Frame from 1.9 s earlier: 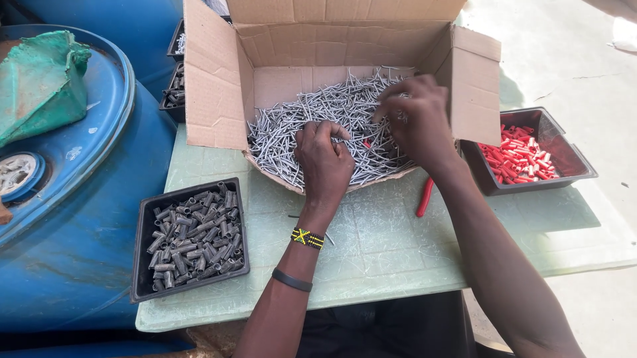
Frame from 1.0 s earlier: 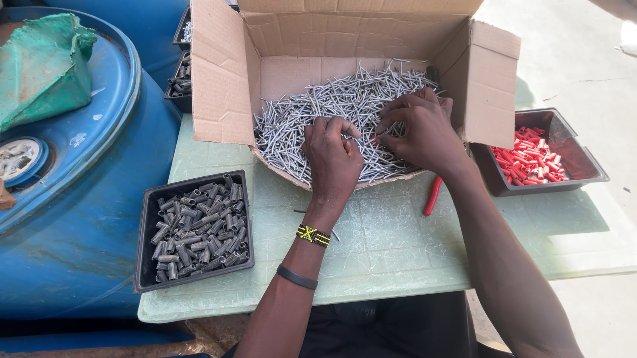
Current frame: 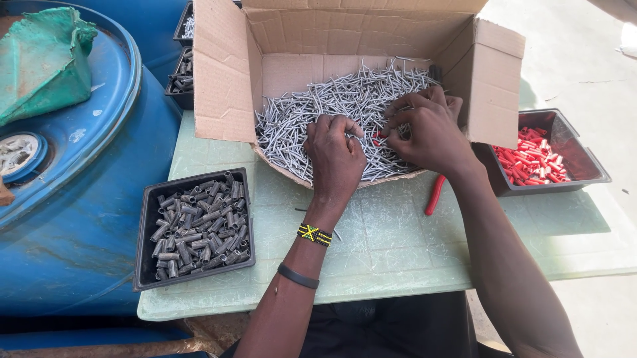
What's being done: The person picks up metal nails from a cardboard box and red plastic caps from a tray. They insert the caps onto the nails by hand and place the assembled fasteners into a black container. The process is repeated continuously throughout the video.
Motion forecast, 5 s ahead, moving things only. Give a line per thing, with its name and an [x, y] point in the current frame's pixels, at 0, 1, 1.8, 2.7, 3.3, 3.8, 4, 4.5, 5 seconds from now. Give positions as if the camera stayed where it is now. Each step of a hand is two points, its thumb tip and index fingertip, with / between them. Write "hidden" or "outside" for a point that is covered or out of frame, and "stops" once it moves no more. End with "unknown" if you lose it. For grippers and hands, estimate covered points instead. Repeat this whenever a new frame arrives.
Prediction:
small red plastic cap: [375, 142] hidden hidden hidden hidden hidden hidden hidden [381, 108]
left hand: [343, 142]/[357, 136] [361, 149]/[368, 152] [360, 148]/[365, 152] [356, 140]/[365, 148] [338, 133]/[352, 140] [334, 132]/[349, 135] [335, 133]/[351, 135] [357, 135]/[359, 134] [353, 133]/[355, 125]
right hand: [393, 137]/[389, 138] [379, 149]/[380, 145] [378, 142]/[377, 140] [385, 151]/[382, 155] [387, 127]/[389, 122] [373, 154]/[367, 153] [368, 158]/[363, 155] [362, 160]/[366, 145] [377, 111]/[375, 106]

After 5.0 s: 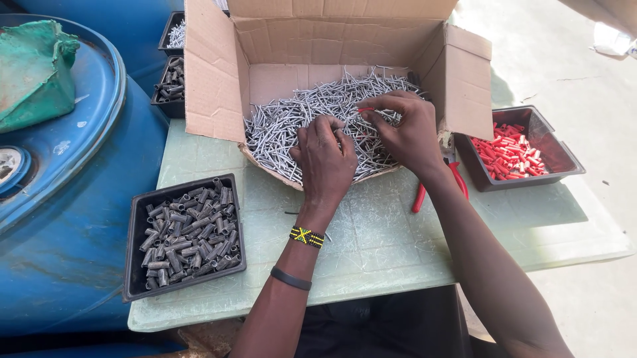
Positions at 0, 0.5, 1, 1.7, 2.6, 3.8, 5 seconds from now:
small red plastic cap: [363, 110] [476, 76] hidden hidden hidden hidden hidden
small red plastic cap: hidden hidden hidden [361, 138] [361, 138] [394, 112] hidden
left hand: [337, 136]/[339, 128] [341, 133]/[341, 131] [335, 135]/[337, 124] [328, 133]/[335, 127] [337, 140]/[346, 134] [357, 132]/[356, 135] [323, 125]/[330, 124]
right hand: [359, 113]/[357, 108] [470, 81]/[467, 73] [444, 123]/[431, 127] [375, 144]/[375, 143] [368, 139]/[372, 135] [398, 123]/[400, 114] [360, 151]/[358, 136]

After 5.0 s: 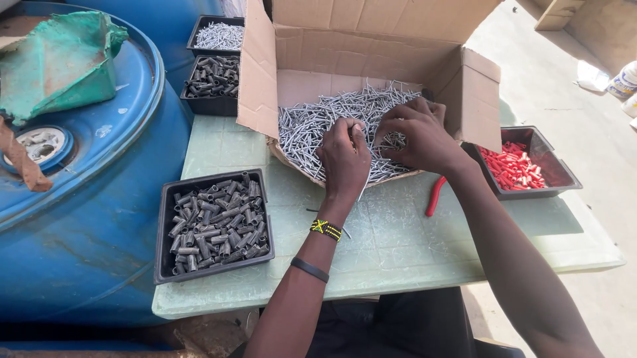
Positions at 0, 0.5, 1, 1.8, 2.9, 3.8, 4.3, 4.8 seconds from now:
left hand: [354, 128]/[360, 127] [354, 130]/[361, 128] [355, 132]/[362, 129] [357, 133]/[366, 131] [354, 134]/[365, 132] [352, 140]/[364, 132] [355, 138]/[361, 120] [387, 157]/[359, 115]
right hand: [383, 155]/[382, 141] [382, 150]/[381, 146] [383, 154]/[382, 148] [383, 161]/[390, 158] [528, 124]/[516, 115] [383, 170]/[387, 162] [378, 150]/[386, 137] [395, 153]/[389, 132]

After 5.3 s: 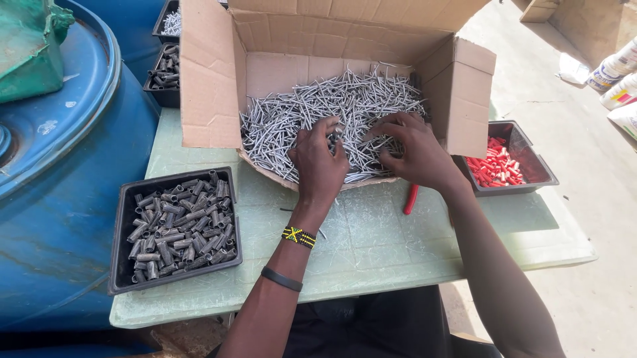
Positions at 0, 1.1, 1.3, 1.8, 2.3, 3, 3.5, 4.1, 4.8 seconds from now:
long bent silver nail: [336, 201] [336, 201] [336, 201] [336, 201] [336, 201] [336, 201] [357, 248] [332, 131] hidden
left hand: [339, 147]/[337, 120] [312, 124]/[306, 121] [311, 125]/[305, 122] [310, 125]/[305, 122] [311, 126]/[306, 121] [312, 122]/[306, 121] [312, 124]/[309, 120] [313, 122]/[312, 123] [297, 127]/[307, 119]
right hand: [382, 154]/[367, 137] [349, 195]/[334, 192] [334, 195]/[334, 195] [318, 238]/[326, 216] [325, 240]/[336, 233] [378, 115]/[363, 99] [379, 248]/[363, 241] [343, 143]/[338, 124] [344, 124]/[338, 120]

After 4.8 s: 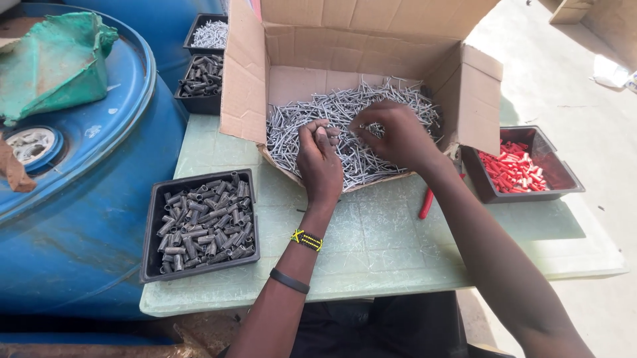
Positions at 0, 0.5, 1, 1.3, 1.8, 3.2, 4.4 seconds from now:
small red plastic cap: hidden hidden hidden hidden [360, 133] [356, 121] [563, 108]
left hand: [314, 132]/[324, 124] [317, 136]/[327, 127] [328, 136]/[336, 125] [354, 112]/[359, 114] [329, 102]/[332, 95] [353, 116]/[352, 116] [365, 137]/[365, 136]
right hand: [360, 129]/[353, 125] [347, 157]/[346, 140] [350, 149]/[351, 134] [358, 138]/[359, 123] [356, 145]/[357, 124] [361, 140]/[362, 122] [551, 108]/[558, 106]

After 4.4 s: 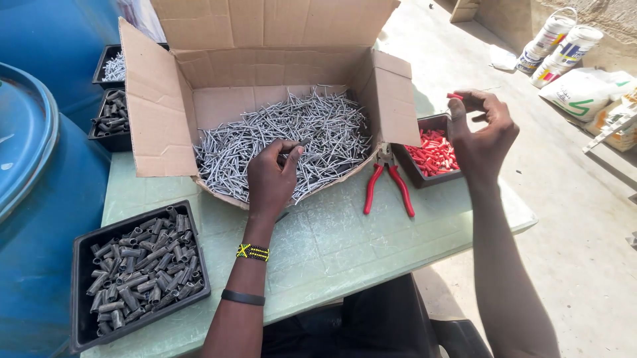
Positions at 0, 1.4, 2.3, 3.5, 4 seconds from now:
left hand: [298, 147]/[298, 146] [285, 165]/[297, 158] [329, 163]/[324, 152] [296, 152]/[291, 138] [298, 153]/[292, 139]
right hand: [447, 98]/[452, 96] [230, 156]/[225, 147] [321, 126]/[309, 114] [300, 127]/[292, 120] [303, 116]/[298, 111]

